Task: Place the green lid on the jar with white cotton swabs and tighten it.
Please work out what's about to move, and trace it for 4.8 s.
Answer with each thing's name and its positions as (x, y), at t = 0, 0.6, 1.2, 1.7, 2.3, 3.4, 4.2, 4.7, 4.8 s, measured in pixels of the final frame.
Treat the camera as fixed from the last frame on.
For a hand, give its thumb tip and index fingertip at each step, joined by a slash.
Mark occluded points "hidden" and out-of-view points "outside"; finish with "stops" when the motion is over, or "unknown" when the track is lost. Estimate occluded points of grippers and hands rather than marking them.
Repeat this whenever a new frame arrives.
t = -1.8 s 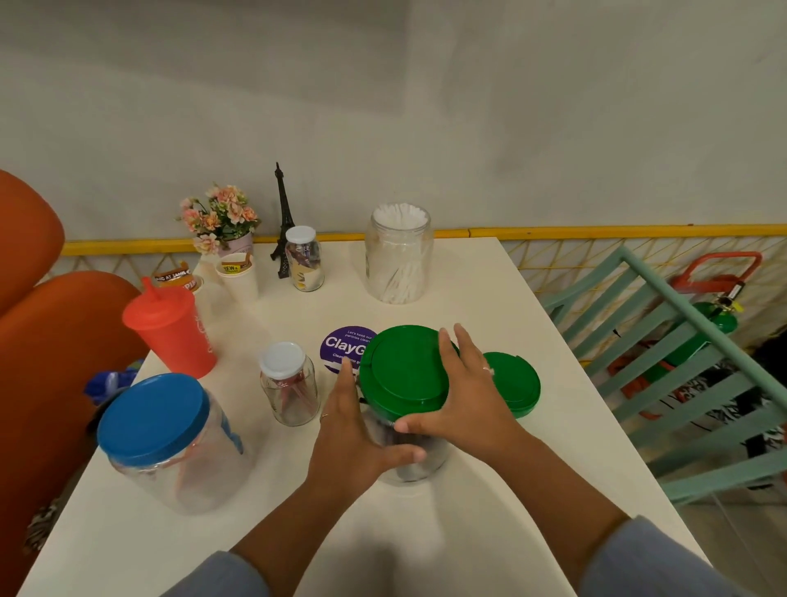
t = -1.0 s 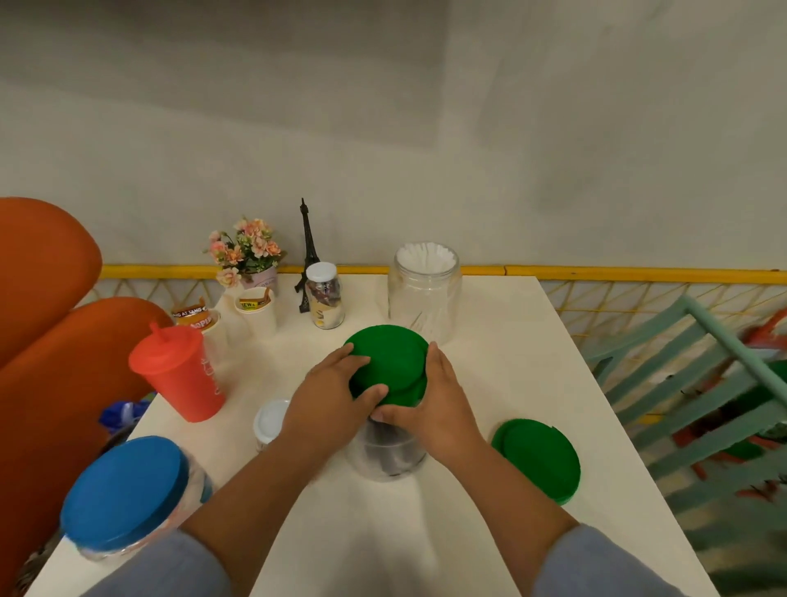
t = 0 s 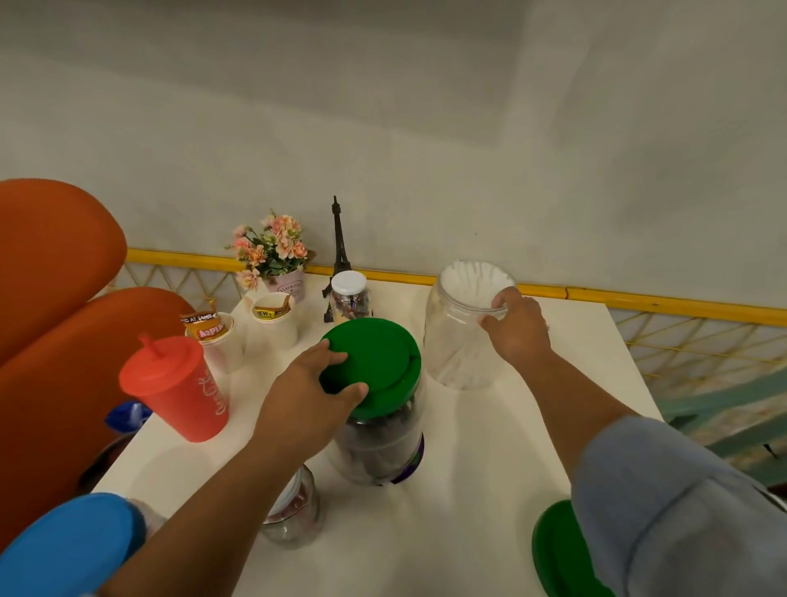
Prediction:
green-lidded jar of black straws: (375, 404) (370, 410) (359, 418) stops
clear jar of white swabs: (467, 325) (505, 388) outside outside outside outside outside stops
green plastic lid: (573, 554) (573, 554) (573, 554) (573, 554) (588, 573) outside outside stops
left hand: (363, 379)/(347, 345) (388, 416)/(380, 367) outside/(410, 538) outside/(371, 578) outside/(384, 558) outside/(401, 592) outside outside/(389, 592) outside/(389, 582)
right hand: (477, 317)/(489, 311) (535, 378)/(557, 371) outside outside (550, 568)/(615, 528) outside/(427, 488) outside/(381, 515) outside/(382, 499) outside/(386, 497)

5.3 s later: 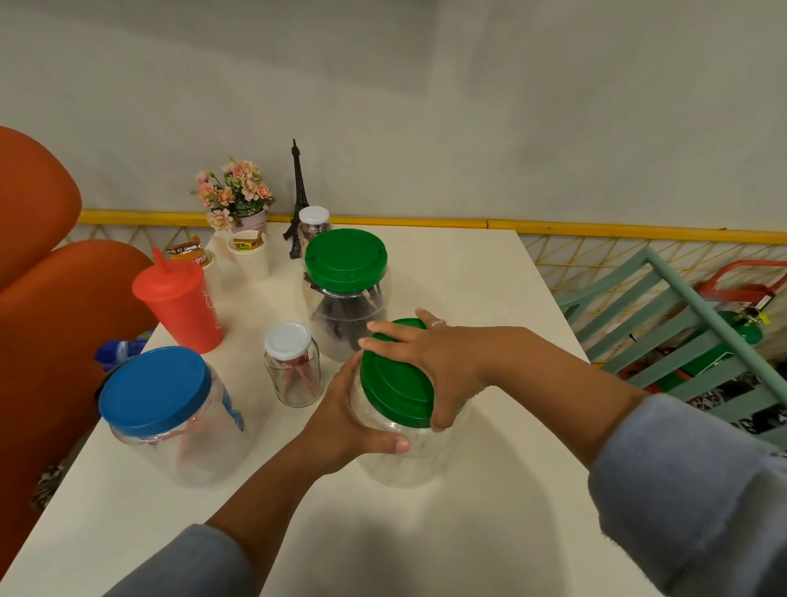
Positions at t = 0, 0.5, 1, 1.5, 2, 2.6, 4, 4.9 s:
left hand: (411, 442)/(386, 359) (415, 439)/(396, 361) (417, 442)/(395, 361) (418, 440)/(389, 356) (430, 440)/(400, 352) stops
right hand: (427, 427)/(360, 338) (402, 422)/(357, 345) (426, 421)/(358, 342) (402, 440)/(358, 336) (426, 428)/(361, 344) (441, 429)/(366, 343) (439, 430)/(367, 338) (426, 442)/(387, 324)

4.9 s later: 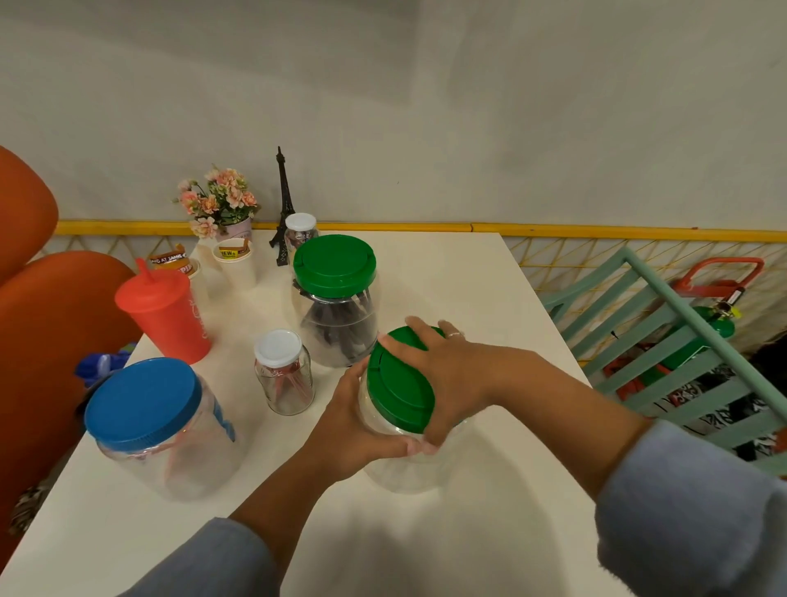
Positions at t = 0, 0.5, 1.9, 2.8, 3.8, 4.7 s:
right hand: (420, 443)/(379, 328) (410, 434)/(397, 318) (432, 431)/(376, 327) (438, 433)/(370, 340) (405, 418)/(395, 326) (420, 431)/(463, 381)

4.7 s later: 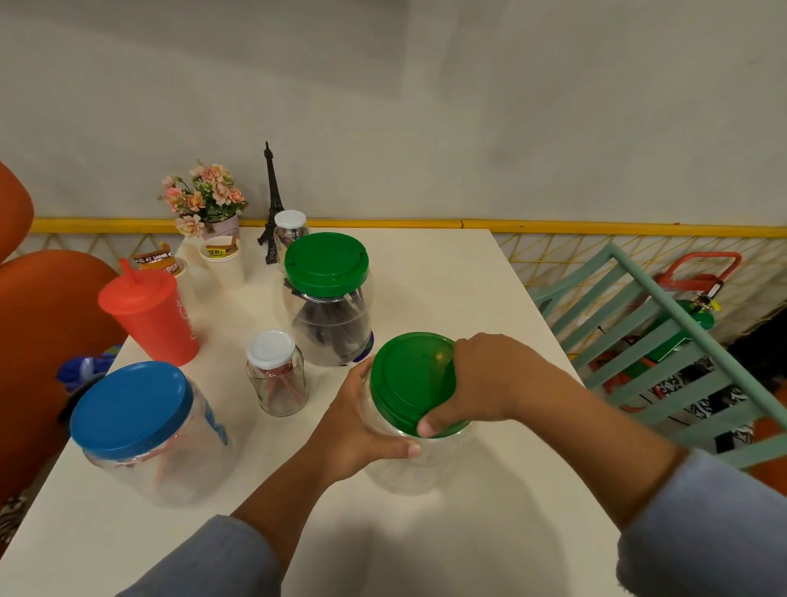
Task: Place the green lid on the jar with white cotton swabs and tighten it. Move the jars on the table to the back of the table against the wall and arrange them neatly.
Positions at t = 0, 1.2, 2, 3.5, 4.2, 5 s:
green-lidded jar of black straws: (328, 299) (328, 299) (328, 299) (409, 237) (406, 225) (399, 227)
clear jar of white swabs: (413, 426) (414, 421) (432, 398) (482, 240) (477, 229) (474, 232)
green plastic lid: (421, 383) (420, 376) (444, 358) (492, 203) (485, 193) (483, 195)
left hand: (424, 446)/(394, 359) (423, 443)/(383, 360) (371, 333)/(361, 280) (420, 220)/(417, 199) (420, 210)/(415, 186) (306, 263)/(290, 225)
right hand: (418, 431)/(459, 379) (395, 416)/(403, 324) (431, 397)/(440, 360) (482, 219)/(486, 199) (477, 210)/(480, 190) (369, 266)/(368, 233)

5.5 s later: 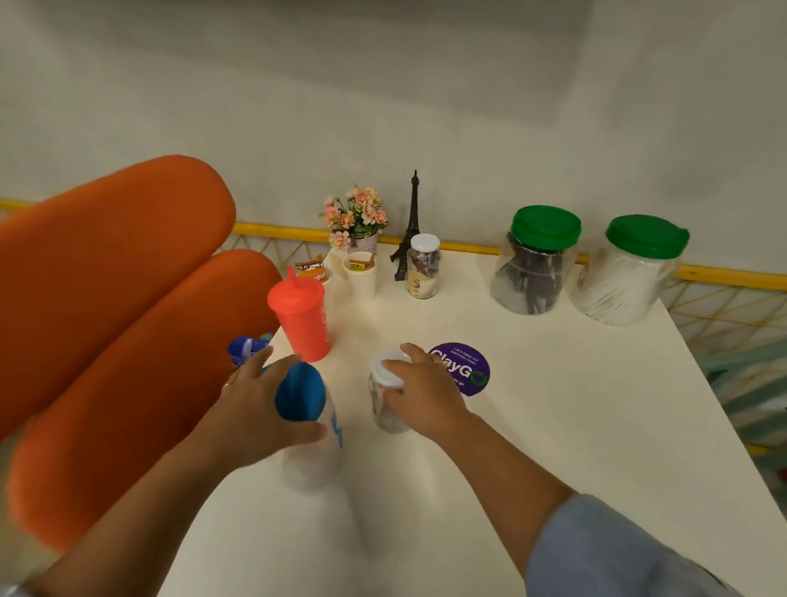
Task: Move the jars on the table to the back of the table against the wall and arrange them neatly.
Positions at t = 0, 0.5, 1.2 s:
clear jar with blue lid: (309, 422) (356, 422) (543, 357)
small white-lidded jar with red contents: (391, 391) (430, 401) (635, 379)
left hand: (329, 427)/(302, 352) (360, 430)/(356, 359) (555, 363)/(545, 320)
right hand: (383, 386)/(380, 358) (440, 401)/(428, 374) (660, 377)/(648, 354)

